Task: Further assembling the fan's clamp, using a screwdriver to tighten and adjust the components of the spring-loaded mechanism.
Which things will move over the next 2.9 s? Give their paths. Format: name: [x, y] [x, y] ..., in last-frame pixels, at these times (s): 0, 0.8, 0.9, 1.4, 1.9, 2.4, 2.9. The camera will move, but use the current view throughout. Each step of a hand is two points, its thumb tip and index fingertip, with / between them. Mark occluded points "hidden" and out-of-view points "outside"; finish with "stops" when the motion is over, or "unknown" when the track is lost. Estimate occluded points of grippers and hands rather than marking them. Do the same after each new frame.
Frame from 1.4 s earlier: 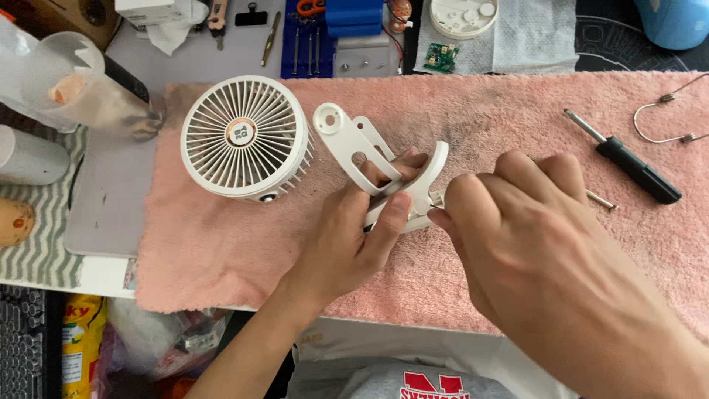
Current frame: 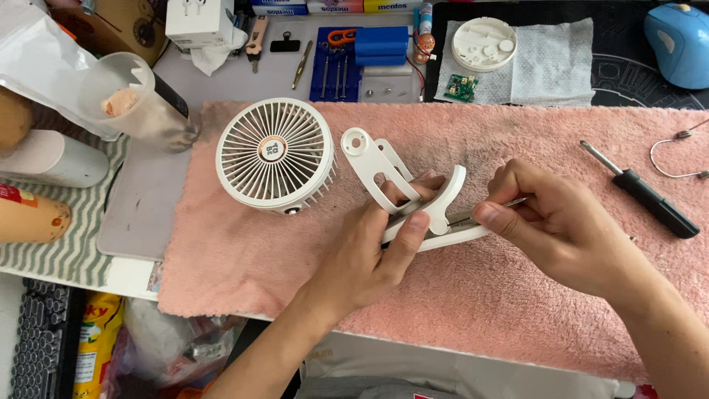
thin metal screwdriver: [493, 209] [494, 208] [494, 207] [503, 227] [500, 212] stops
left hand: [423, 218]/[440, 184] [424, 218]/[439, 182] [424, 218]/[439, 180] [426, 220]/[442, 194] [428, 212]/[438, 194] stops
right hand: [483, 213]/[501, 224] [479, 211]/[491, 222] [476, 212]/[494, 221] [469, 233]/[500, 243] [467, 219]/[489, 229] [466, 219]/[488, 231] [466, 220]/[488, 235]

